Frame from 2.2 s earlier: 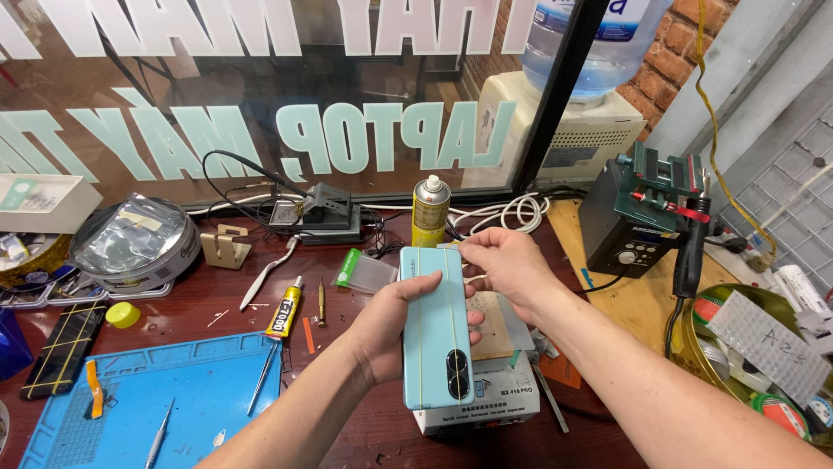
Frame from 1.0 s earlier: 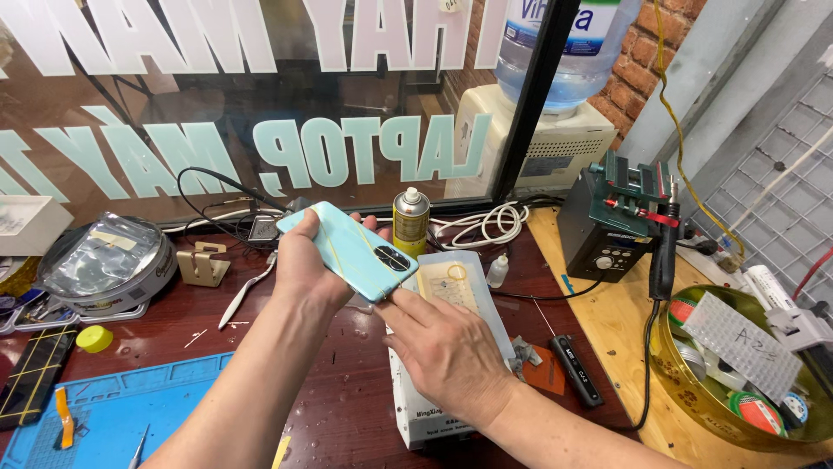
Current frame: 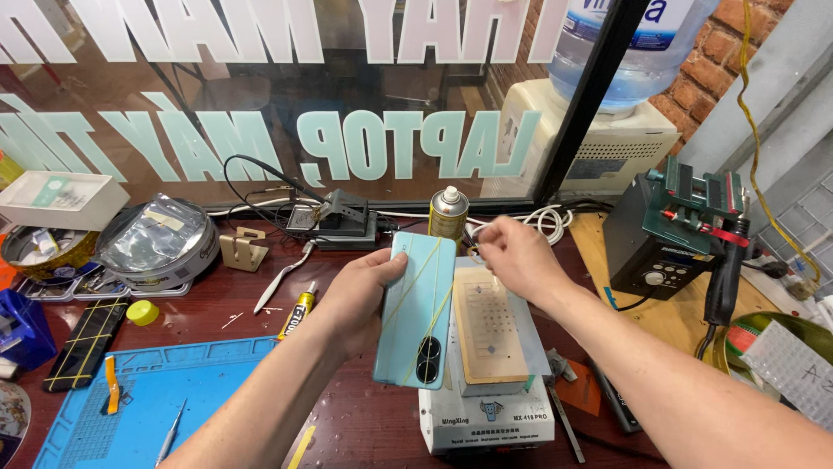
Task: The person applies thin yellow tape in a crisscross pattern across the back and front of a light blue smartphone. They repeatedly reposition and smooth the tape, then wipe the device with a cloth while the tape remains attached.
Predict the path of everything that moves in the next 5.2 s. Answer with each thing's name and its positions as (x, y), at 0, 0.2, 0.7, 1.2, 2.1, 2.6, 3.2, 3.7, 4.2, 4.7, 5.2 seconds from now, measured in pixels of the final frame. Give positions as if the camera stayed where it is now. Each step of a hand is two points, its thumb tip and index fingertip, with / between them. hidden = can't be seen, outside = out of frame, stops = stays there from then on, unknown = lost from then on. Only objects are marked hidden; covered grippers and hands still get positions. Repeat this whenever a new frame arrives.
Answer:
light blue smartphone: (415, 310) (422, 314) (418, 332) (425, 340) (405, 266) (423, 323) (416, 334) (371, 313) (335, 306) (358, 282) (400, 288)
thin yellow band: (419, 293) (428, 296) (426, 317) (433, 325) hidden hidden hidden hidden hidden hidden hidden
thin yellow band: (474, 248) (446, 226) (439, 231) (434, 252) hidden hidden hidden hidden hidden hidden hidden
left hand: (404, 255)/(427, 255) (424, 263)/(423, 237) (432, 281)/(422, 235) (441, 288)/(433, 239) (374, 226)/(395, 227) (425, 258)/(432, 259) (427, 275)/(433, 280) (378, 279)/(362, 268) (224, 405)/(219, 402) (259, 348)/(259, 350) (311, 379)/(311, 355)
right hand: (483, 249)/(485, 240) (454, 223)/(448, 212) (450, 212)/(444, 202) (449, 244)/(442, 241) (447, 306)/(421, 298) (441, 230)/(429, 236) (429, 250)/(425, 250) (391, 251)/(385, 266) (378, 259)/(368, 272) (410, 248)/(403, 255) (459, 255)/(441, 262)

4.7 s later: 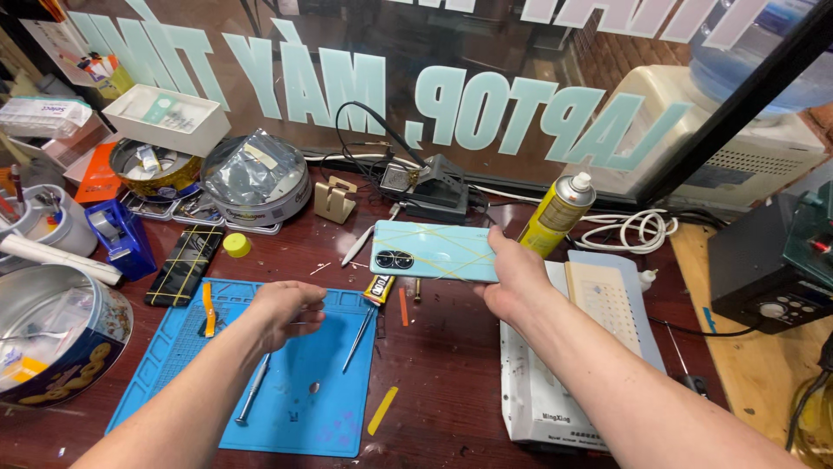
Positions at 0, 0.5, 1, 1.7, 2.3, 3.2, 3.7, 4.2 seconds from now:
light blue smartphone: (435, 251) (481, 266) (513, 268) (532, 269) (552, 268) (512, 230) (522, 247) (504, 244)
small SIM card tray: hidden hidden (349, 301) (379, 270) (572, 227) (614, 236) (637, 225) (610, 185)
left hand: (324, 295)/(322, 298) (366, 334)/(368, 311) (350, 326)/(352, 318) (377, 277)/(378, 271) (560, 226)/(566, 217) (548, 229)/(533, 205) (532, 229)/(544, 228) (518, 196)/(547, 217)
right hand: (496, 227)/(484, 233) (552, 245)/(527, 248) (586, 247)/(559, 249) (601, 247)/(593, 239) (587, 230)/(568, 233) (630, 233)/(615, 224) (653, 218)/(647, 210) (632, 181)/(621, 168)

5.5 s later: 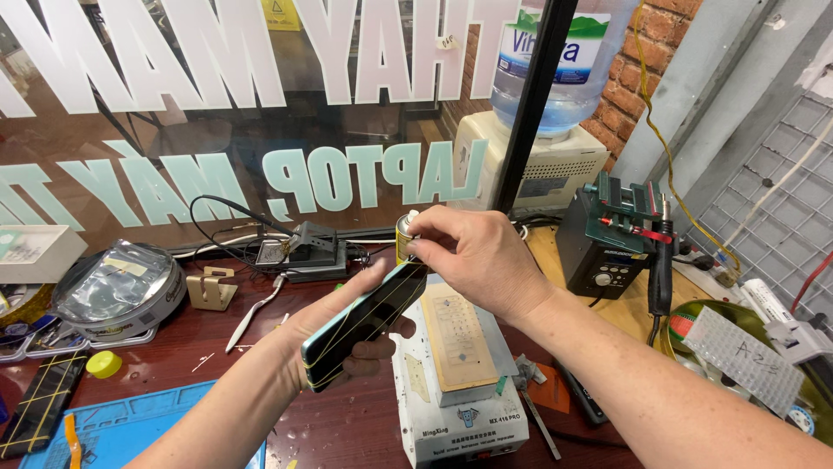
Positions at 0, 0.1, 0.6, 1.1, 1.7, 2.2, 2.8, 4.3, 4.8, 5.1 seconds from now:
light blue smartphone: (366, 323) (367, 322) (358, 324) (363, 330) (385, 328) (405, 285) (417, 282) (397, 293) (392, 278) (387, 292)
small SIM card tray: (411, 250) (415, 243) (411, 250) (407, 269) hidden hidden hidden hidden hidden hidden
small grey wiping cloth: (528, 371) (528, 371) (528, 371) (528, 371) hidden hidden hidden hidden (532, 368) (511, 375)
left hand: (378, 261)/(405, 300) (387, 268)/(403, 301) (378, 270)/(401, 304) (384, 280)/(404, 312) (403, 290)/(423, 302) (378, 252)/(394, 248) (381, 245)/(398, 236) (375, 283)/(382, 285) (370, 271)/(382, 274) (369, 278)/(379, 286)
right hand: (412, 247)/(409, 237) (421, 230)/(416, 220) (416, 233)/(410, 233) (414, 265)/(406, 261) (438, 260)/(418, 250) (417, 304)/(403, 287) (431, 308)/(419, 287) (472, 274)/(448, 285) (519, 369)/(530, 360) (519, 371)/(516, 364)

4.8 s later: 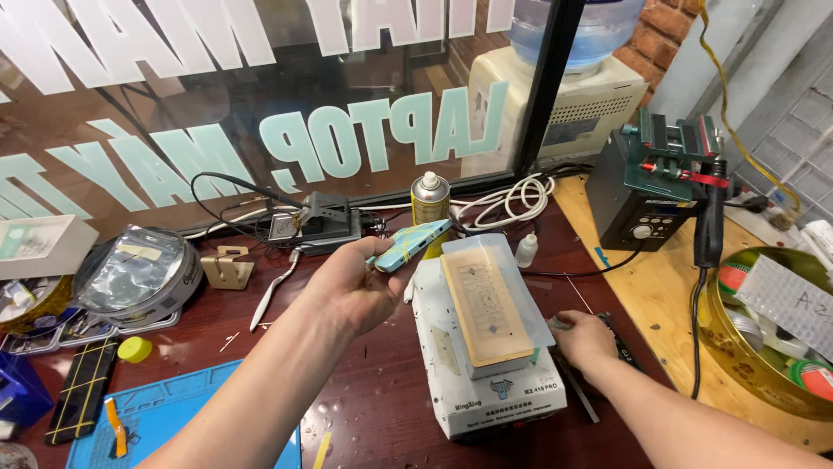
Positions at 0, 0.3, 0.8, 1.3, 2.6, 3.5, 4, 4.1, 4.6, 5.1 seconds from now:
light blue smartphone: (411, 245) (407, 259) (424, 254) (435, 253) (414, 236) (414, 224) stops
small grey wiping cloth: (560, 323) (538, 331) (468, 258) (478, 206) (451, 241) (453, 233) stops
left hand: (388, 239)/(400, 242) (387, 247)/(398, 253) (419, 248)/(416, 232) (436, 254)/(436, 223) (407, 213)/(407, 208) (418, 197)/(402, 187) (415, 201)/(404, 191) stops
right hand: (547, 326)/(558, 315) (547, 327)/(543, 320) (469, 248)/(462, 245) (477, 188)/(464, 195) (430, 247)/(427, 212) (437, 236)/(435, 198) stops

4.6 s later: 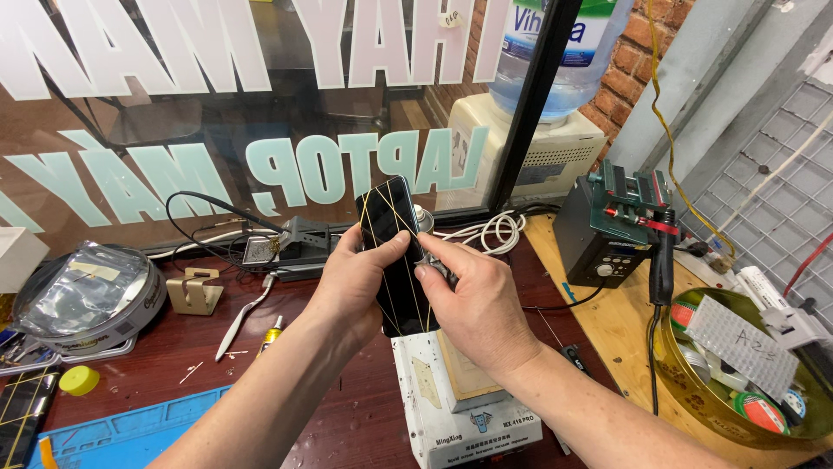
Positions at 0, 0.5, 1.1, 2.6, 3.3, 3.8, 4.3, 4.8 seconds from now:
light blue smartphone: (398, 257) (399, 257) (400, 263) (403, 266) (403, 260) (404, 262) (395, 270) (394, 304)
small grey wiping cloth: (439, 267) (438, 266) (439, 273) (441, 272) (444, 262) (445, 264) (410, 277) (400, 232)
left hand: (403, 231)/(393, 222) (403, 232)/(393, 222) (403, 238)/(394, 228) (378, 235)/(391, 237) (390, 234)/(396, 229) (394, 237)/(400, 230) (382, 222)/(414, 248) (398, 240)/(420, 273)
right hand: (422, 269)/(419, 233) (421, 269)/(418, 232) (422, 274)/(417, 236) (424, 275)/(421, 246) (428, 267)/(423, 236) (432, 269)/(427, 237) (414, 263)/(406, 241) (405, 223)/(399, 212)

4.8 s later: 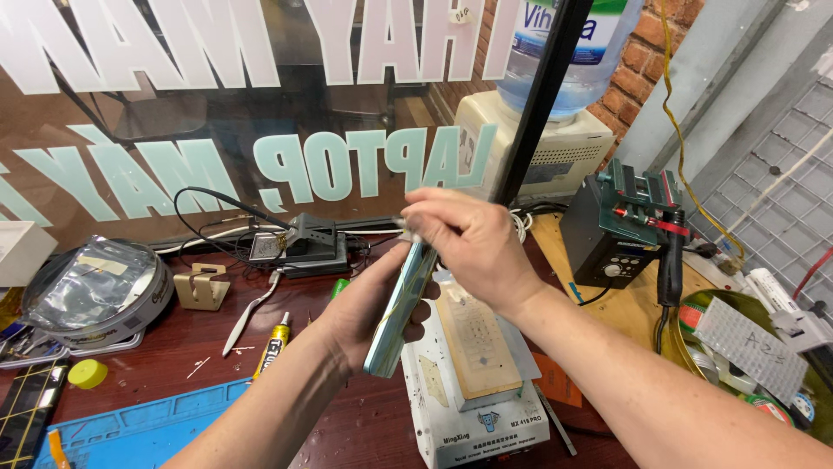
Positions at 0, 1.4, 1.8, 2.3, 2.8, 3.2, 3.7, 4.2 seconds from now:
light blue smartphone: (401, 302) (427, 269) (403, 265) (405, 270) (404, 270) (408, 272) (404, 279) (404, 282)
small grey wiping cloth: (409, 231) (468, 279) (452, 263) (411, 257) (394, 280) (380, 286) (390, 308) (420, 240)
left hand: (406, 239)/(427, 271) (411, 240)/(425, 228) (367, 217)/(441, 237) (381, 218)/(431, 242) (382, 216)/(431, 244) (402, 220)/(436, 252) (396, 235)/(426, 250) (394, 234)/(437, 260)
right hand: (413, 221)/(408, 210) (456, 254)/(438, 248) (447, 248)/(445, 248) (411, 265)/(413, 258) (400, 267)/(397, 259) (394, 269)/(390, 262) (402, 298)/(400, 292) (427, 237)/(425, 231)

